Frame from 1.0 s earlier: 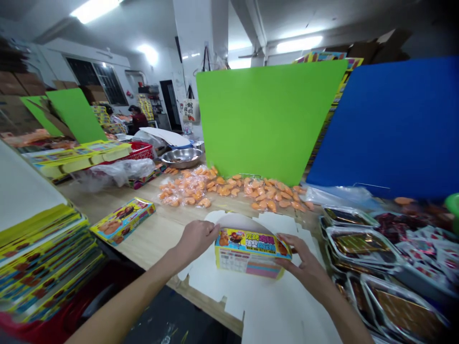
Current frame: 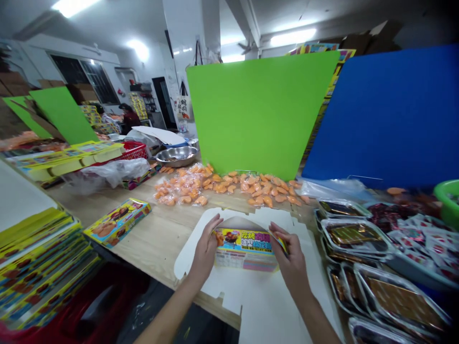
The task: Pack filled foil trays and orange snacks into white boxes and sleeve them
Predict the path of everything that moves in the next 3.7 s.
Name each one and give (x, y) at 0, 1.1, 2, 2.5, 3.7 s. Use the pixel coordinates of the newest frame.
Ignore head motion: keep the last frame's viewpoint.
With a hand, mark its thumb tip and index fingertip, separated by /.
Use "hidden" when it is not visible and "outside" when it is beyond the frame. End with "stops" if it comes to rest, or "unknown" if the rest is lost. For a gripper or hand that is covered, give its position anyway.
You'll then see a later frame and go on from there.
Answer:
colorful printed snack box: (245, 248) (245, 251) (262, 254) (273, 262) (271, 264)
left hand: (217, 232)/(219, 219) (209, 259)/(220, 246) (238, 254)/(256, 247) (252, 262)/(267, 249) (252, 263)/(263, 248)
right hand: (273, 241)/(276, 235) (276, 255)/(271, 242) (337, 271)/(339, 249) outside outside

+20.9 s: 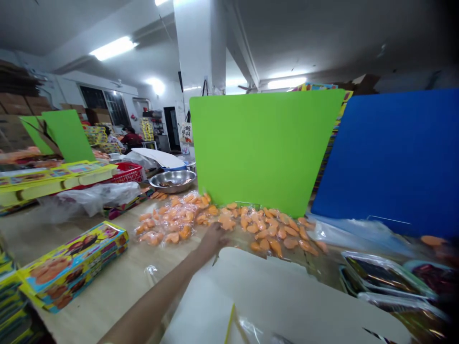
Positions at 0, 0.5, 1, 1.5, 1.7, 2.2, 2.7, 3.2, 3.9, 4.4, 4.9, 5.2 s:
folding printed box with white interior: (280, 311) (280, 311) (280, 311) (280, 311) (280, 311) (280, 311) outside outside outside outside outside outside
clear packet of orange snacks: (226, 225) (210, 252) (173, 317) outside outside outside outside outside hidden hidden hidden hidden

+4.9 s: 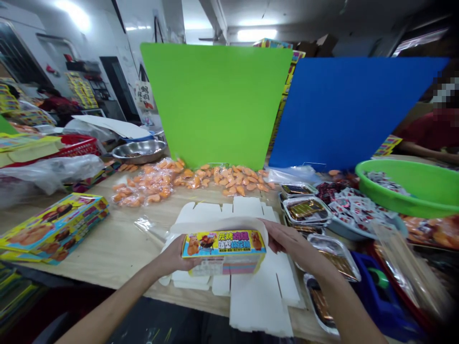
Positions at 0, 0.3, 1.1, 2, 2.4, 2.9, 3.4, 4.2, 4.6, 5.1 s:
folding printed box with white interior: (224, 250) (223, 252) (226, 253) (226, 252) (226, 252) (239, 244) (241, 243) (243, 245) (243, 245) (254, 245)
left hand: (200, 262)/(206, 243) (200, 264)/(206, 243) (185, 234)/(175, 257) (194, 251)/(196, 247) (193, 263)/(195, 252) (209, 261)/(213, 244) (206, 252)/(221, 241) (204, 254)/(220, 252) (204, 253)/(216, 253) (237, 255)/(249, 250)
right hand: (268, 226)/(254, 227) (265, 248)/(255, 232) (256, 254)/(254, 237) (253, 245)/(256, 245) (256, 261)/(246, 247) (268, 247)/(257, 237) (271, 244)/(262, 232) stops

